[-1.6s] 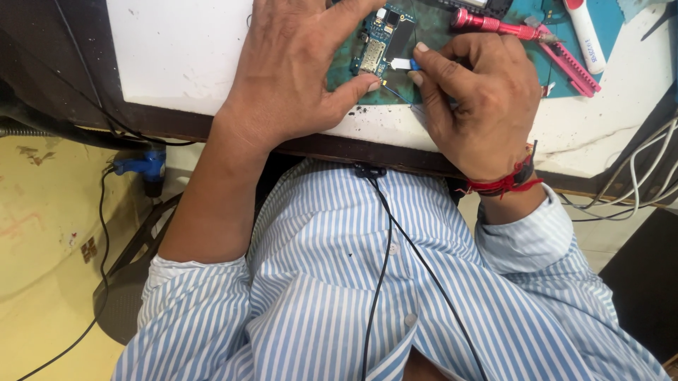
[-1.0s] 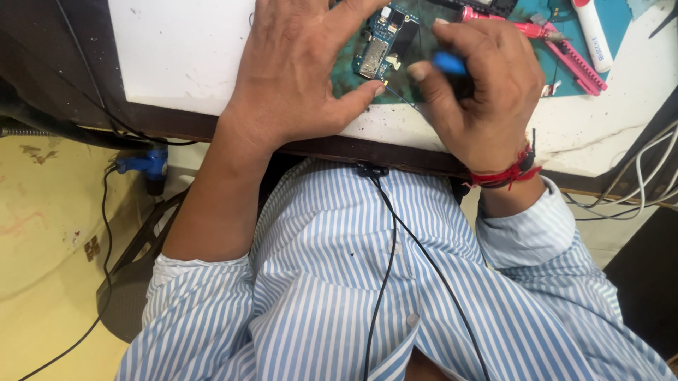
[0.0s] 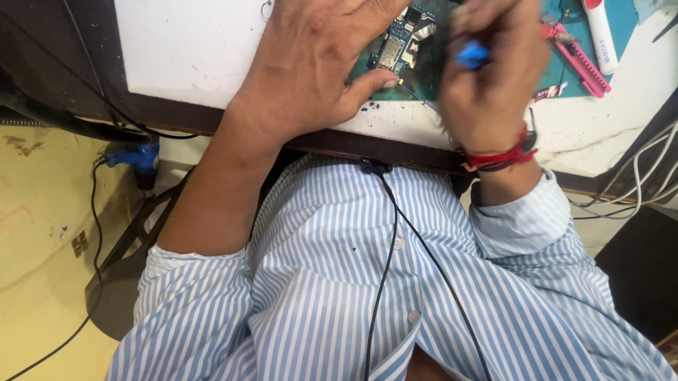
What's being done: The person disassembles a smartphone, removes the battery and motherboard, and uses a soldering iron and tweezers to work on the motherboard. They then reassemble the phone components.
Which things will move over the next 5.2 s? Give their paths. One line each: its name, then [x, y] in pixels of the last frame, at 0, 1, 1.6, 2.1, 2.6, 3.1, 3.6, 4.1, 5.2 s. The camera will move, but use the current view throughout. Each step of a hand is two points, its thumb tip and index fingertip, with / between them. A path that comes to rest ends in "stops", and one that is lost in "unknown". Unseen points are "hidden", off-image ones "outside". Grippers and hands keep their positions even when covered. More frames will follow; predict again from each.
blue utility knife: [472, 55] [449, 72] [535, 46] [440, 69] [470, 47] outside [495, 72] [506, 88] hidden
left hand: [388, 80]/outside [391, 85]/[393, 6] [391, 89]/[392, 9] [395, 88]/[393, 16] [400, 84]/[397, 17] [397, 87]/[413, 3] [394, 91]/outside [396, 91]/outside [400, 90]/[408, 20]
right hand: [471, 23]/[480, 24] [429, 42]/[447, 35] [515, 18]/[528, 24] [446, 59]/[440, 44] [475, 31]/[484, 23] outside/[664, 29] [469, 79]/[482, 35] [442, 76]/[445, 65] [460, 58]/[471, 48]

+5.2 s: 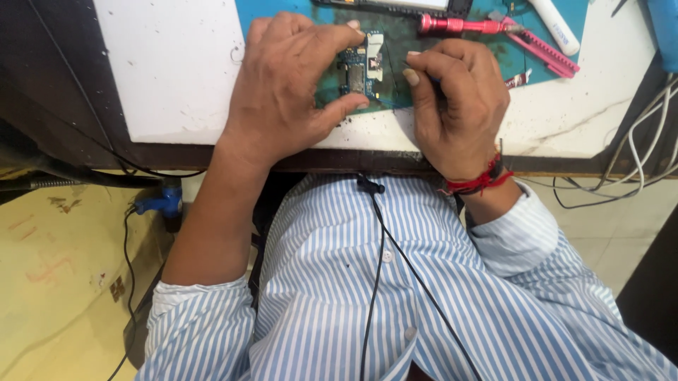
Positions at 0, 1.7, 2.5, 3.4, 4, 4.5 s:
blue smartphone motherboard: [362, 66] [361, 69] [356, 49] [360, 59] [353, 52] [355, 54]
blue utility knife: hidden hidden [592, 37] [580, 1] stops
left hand: [362, 106]/[351, 43] [357, 97]/[344, 29] [352, 73]/[344, 14] [330, 85]/[327, 34] [326, 84]/[319, 27] [328, 78]/[320, 36]

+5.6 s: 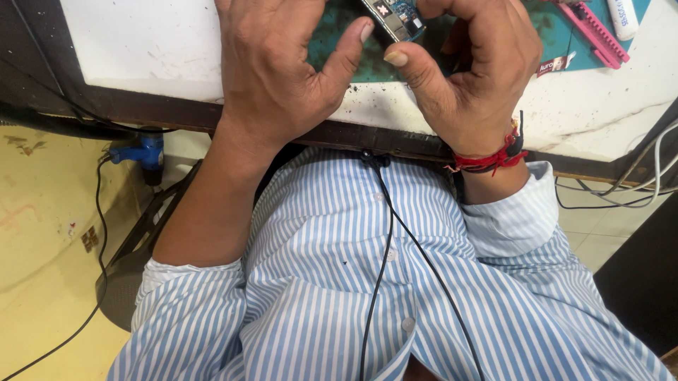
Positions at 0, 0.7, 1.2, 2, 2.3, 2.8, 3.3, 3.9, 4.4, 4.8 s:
left hand: [356, 32]/[339, 6] [350, 43]/[337, 3] [349, 47]/[333, 9] [349, 53]/[337, 5] [348, 52]/[335, 6] stops
right hand: [389, 57]/[433, 14] [383, 67]/[429, 18] [386, 69]/[442, 9] [385, 74]/[446, 4] [383, 76]/[443, 10] [387, 71]/[446, 6] [384, 66]/[442, 6] [388, 62]/[442, 2] [394, 64]/[452, 7] [390, 59]/[451, 6]

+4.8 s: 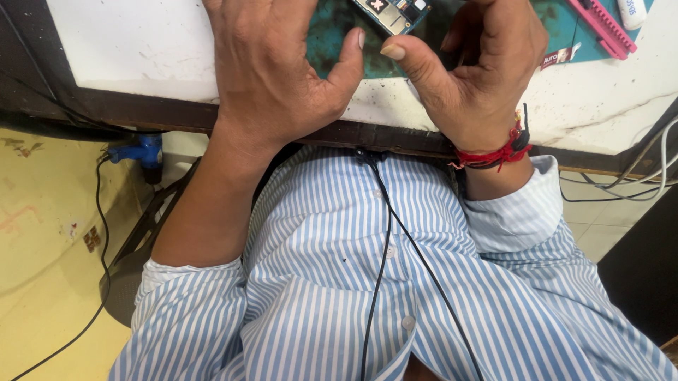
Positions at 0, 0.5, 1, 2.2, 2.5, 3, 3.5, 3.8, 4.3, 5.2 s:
left hand: [342, 42]/[330, 2] [347, 39]/outside [353, 49]/outside [365, 58]/outside [364, 56]/outside [363, 51]/outside [364, 54]/outside [364, 59]/outside [351, 52]/outside [356, 51]/[345, 6]
right hand: [385, 53]/outside [386, 56]/[438, 1] [399, 44]/outside [429, 42]/outside [427, 37]/outside [420, 31]/[438, 1] [430, 35]/[441, 4] [419, 53]/[439, 2] [411, 54]/[437, 2] [411, 55]/[444, 9]

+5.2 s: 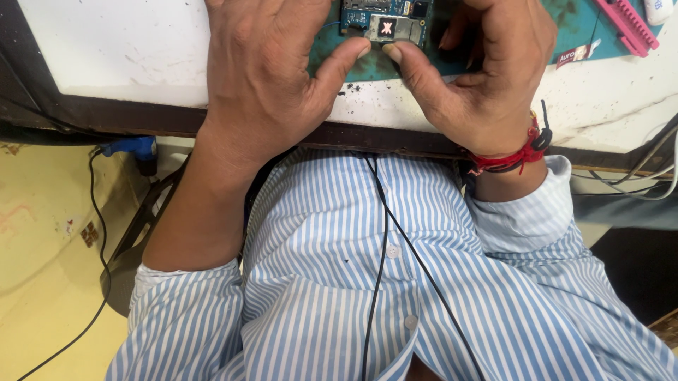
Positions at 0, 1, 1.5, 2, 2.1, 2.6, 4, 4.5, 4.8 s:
blue smartphone motherboard: [385, 15] [387, 15] [387, 15] [387, 15] [388, 14] [386, 4] outside outside outside
left hand: [352, 51]/[338, 4] [346, 56]/outside [346, 56]/outside [351, 51]/outside [351, 53]/outside [403, 261]/[405, 210] [367, 72]/[362, 19] [344, 40]/outside [345, 37]/outside
right hand: [410, 54]/[444, 5] [409, 53]/[446, 6] [406, 53]/[444, 12] [408, 53]/[445, 3] [409, 50]/[441, 4] [417, 39]/outside [400, 39]/outside [398, 31]/outside [402, 29]/outside

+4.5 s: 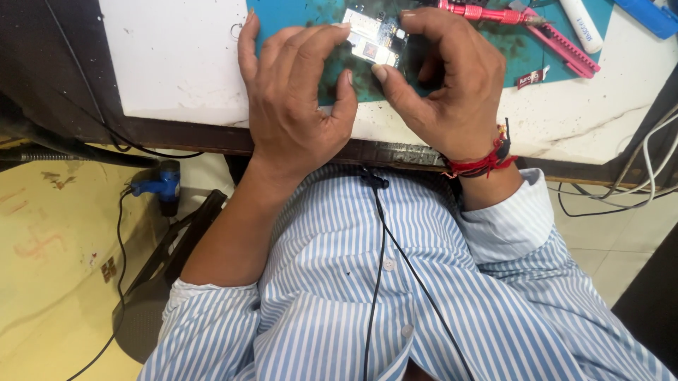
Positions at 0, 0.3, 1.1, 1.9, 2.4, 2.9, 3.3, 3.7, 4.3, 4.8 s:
blue smartphone motherboard: [374, 40] [375, 35] [375, 33] [380, 36] [381, 35] [381, 35] [386, 38] [389, 41] stops
blue utility knife: [644, 13] [644, 13] hidden hidden hidden hidden hidden [573, 101] [535, 88] [509, 59]
left hand: [343, 75]/[343, 30] [344, 73]/[337, 23] [340, 66]/[329, 11] [361, 66]/[345, 21] [375, 76]/[360, 50] [369, 77]/[358, 37] [366, 80]/[361, 33] [361, 80]/[363, 33] [370, 82]/[371, 48] [369, 81]/[370, 52]
right hand: [384, 68]/[414, 28] [386, 66]/[416, 27] [390, 65]/[417, 28] [382, 64]/[421, 29] [520, 33]/[536, 24] [619, 35]/[632, 22] [650, 68]/[654, 59] [586, 76]/[601, 25] [472, 77]/[460, 67] [455, 59]/[465, 40]

